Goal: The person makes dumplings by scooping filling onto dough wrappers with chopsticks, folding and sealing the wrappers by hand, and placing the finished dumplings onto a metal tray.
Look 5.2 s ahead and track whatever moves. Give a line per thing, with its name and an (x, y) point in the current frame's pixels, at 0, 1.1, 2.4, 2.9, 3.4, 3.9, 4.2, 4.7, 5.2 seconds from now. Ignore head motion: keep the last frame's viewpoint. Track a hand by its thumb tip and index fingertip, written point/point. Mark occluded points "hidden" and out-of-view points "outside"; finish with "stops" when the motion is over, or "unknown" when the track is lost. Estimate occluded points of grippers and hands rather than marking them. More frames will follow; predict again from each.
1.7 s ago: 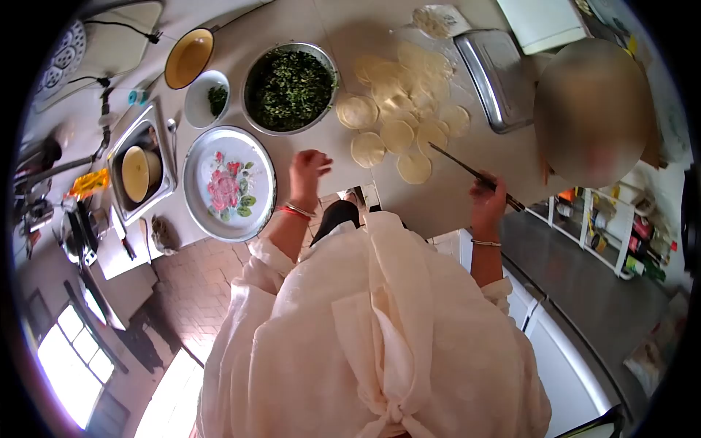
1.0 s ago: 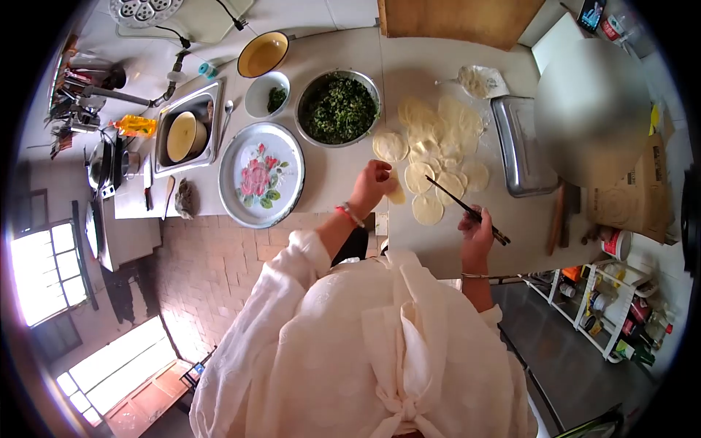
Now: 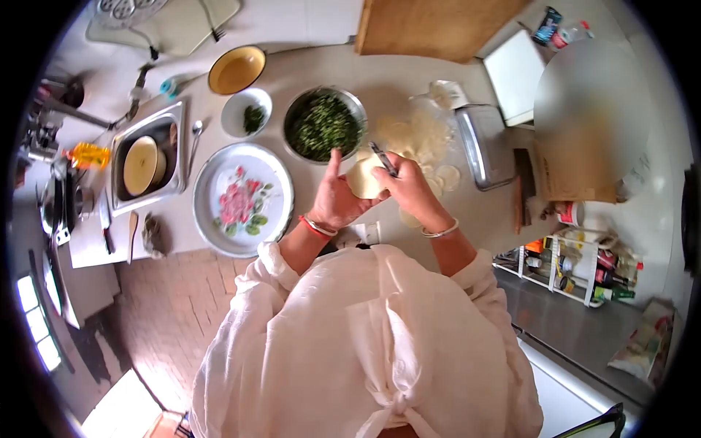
pair of dark chopsticks: (384, 160) (371, 143) (376, 140) (340, 157) (351, 140) (360, 138) (369, 149) (369, 152) (358, 140)
round dough wrapper: (365, 178) (301, 174) (304, 148) (313, 133) (307, 135) (294, 143) (279, 157) (289, 167) (291, 165)
left hand: (342, 151)/(378, 157) (292, 164)/(309, 164) (287, 136)/(306, 132) (297, 124)/(313, 116) (290, 124)/(311, 116) (275, 133)/(297, 125) (261, 147)/(283, 140) (270, 153)/(294, 148) (273, 151)/(296, 147)
right hand: (373, 170)/(375, 173) (364, 134)/(362, 138) (381, 131)/(376, 134) (331, 152)/(330, 144) (366, 135)/(360, 136) (375, 131)/(368, 134) (371, 140)/(367, 144) (373, 140)/(366, 144) (361, 129)/(357, 134)

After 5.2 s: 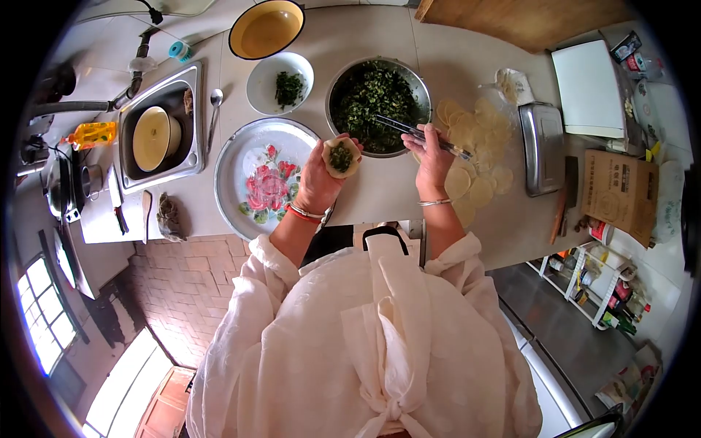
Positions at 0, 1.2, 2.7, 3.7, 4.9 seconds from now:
pair of dark chopsticks: (424, 137) (399, 180) (432, 154) (442, 156) (449, 168)
round dough wrapper: (341, 158) (367, 111) (357, 123) (346, 127) (412, 181)
left hand: (319, 139)/(348, 135) (340, 95)/(373, 90) (322, 100)/(365, 97) (312, 107)/(354, 102) (375, 146)/(434, 153)
right hand: (431, 125)/(424, 128) (389, 173)/(387, 166) (449, 146)/(440, 145) (454, 144)/(445, 143) (415, 210)/(418, 207)

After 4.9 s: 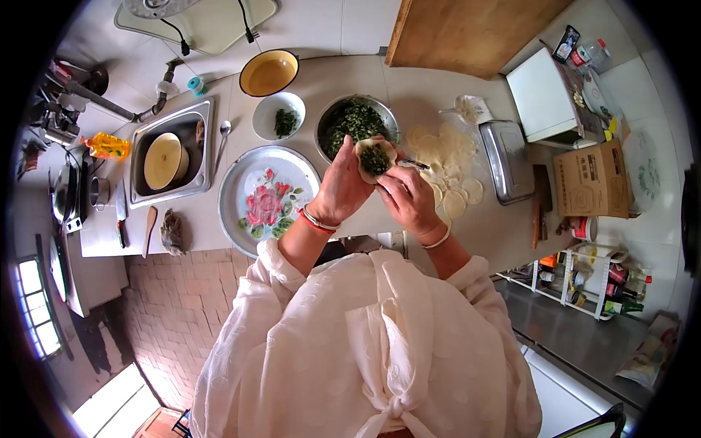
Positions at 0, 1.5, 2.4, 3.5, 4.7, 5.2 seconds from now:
round dough wrapper: (375, 160) (398, 170) (394, 175) (404, 160) (407, 163) (411, 168)
left hand: (346, 135)/(389, 138) (384, 156)/(403, 154) (372, 161)/(398, 156) (375, 144)/(410, 135) (385, 147)/(415, 138) (399, 151)/(427, 145)
right hand: (382, 188)/(381, 178) (412, 159)/(413, 154) (403, 186)/(402, 172) (415, 178)/(421, 178) (419, 172)/(422, 171) (413, 172)/(419, 161)

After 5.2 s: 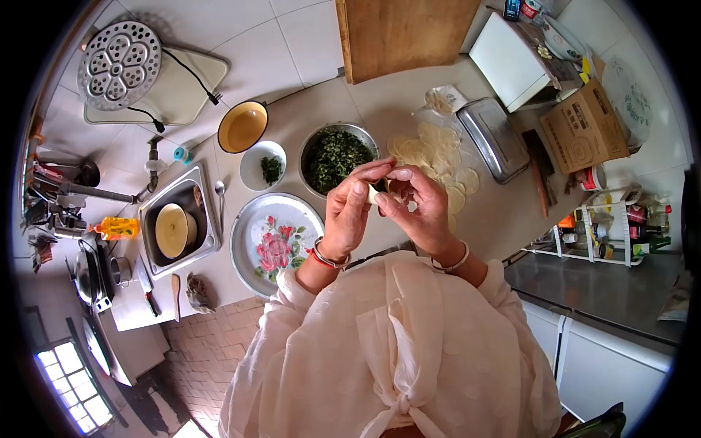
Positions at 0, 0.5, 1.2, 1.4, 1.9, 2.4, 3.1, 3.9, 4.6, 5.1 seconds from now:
round dough wrapper: (377, 193) (377, 193) (385, 194) (385, 195) (395, 210) hidden hidden (430, 196) (413, 208) (417, 209)
left hand: (358, 182)/(386, 166) (356, 187)/(387, 165) (376, 185)/(393, 171) (355, 184)/(390, 169) (384, 195)/(401, 184) (414, 205)/(435, 199) (444, 207)/(465, 203) (408, 191)/(433, 162) (421, 220)/(417, 162) (427, 213)/(417, 155)
right hand: (381, 195)/(385, 182) (395, 188)/(395, 192) (391, 183)/(393, 184) (398, 183)/(398, 186) (393, 195)/(395, 193) (426, 205)/(434, 194) (456, 206)/(444, 195) (490, 177)/(479, 162) (436, 200)/(441, 200) (431, 202)/(432, 187)

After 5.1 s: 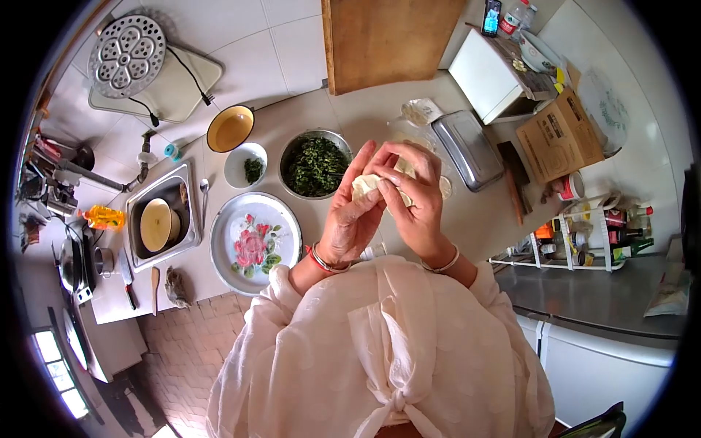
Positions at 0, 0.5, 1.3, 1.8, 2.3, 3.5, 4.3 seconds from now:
round dough wrapper: (369, 187) (381, 189) (383, 189) (380, 196) (370, 199) (247, 225) (234, 208)
left hand: (378, 190)/(372, 143) (395, 194)/(391, 149) (397, 200)/(392, 165) (392, 203)/(379, 162) (384, 209)/(370, 163) (249, 228)/(239, 218) (239, 215)/(228, 207)
right hand: (382, 180)/(382, 167) (393, 184)/(390, 168) (392, 185)/(384, 178) (384, 187)/(377, 184) (369, 191)/(364, 186) (242, 220)/(244, 217) (242, 208)/(238, 202)

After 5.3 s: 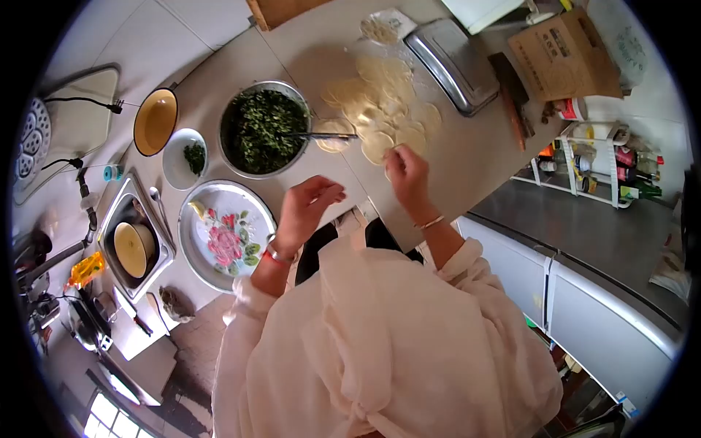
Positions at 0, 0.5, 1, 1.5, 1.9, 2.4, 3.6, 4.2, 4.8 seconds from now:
pair of dark chopsticks: (318, 136) (318, 136) (318, 136) (318, 136) (318, 136) (318, 136) (338, 158) (339, 142) (345, 143)
round dough wrapper: (399, 170) (403, 172) (389, 169) (312, 215) (297, 219) (295, 243) (310, 241) stops
steel bowl of green filling: (264, 129) (264, 129) (264, 129) (264, 129) (264, 129) (262, 132) (300, 181) stops
left hand: (335, 188)/(341, 188) (387, 179)/(380, 176) (374, 183)/(385, 175) (293, 208)/(309, 188) (278, 217)/(288, 203) (286, 241)/(291, 228) (301, 239)/(302, 227) (295, 238)/(304, 225) (292, 239)/(302, 225)
right hand: (386, 155)/(389, 160) (411, 172)/(416, 170) (404, 178)/(406, 170) (312, 187)/(310, 200) (337, 173)/(333, 179) (295, 151)/(296, 161) (322, 155)/(322, 158) (328, 133)/(323, 136) (341, 131)/(335, 136)

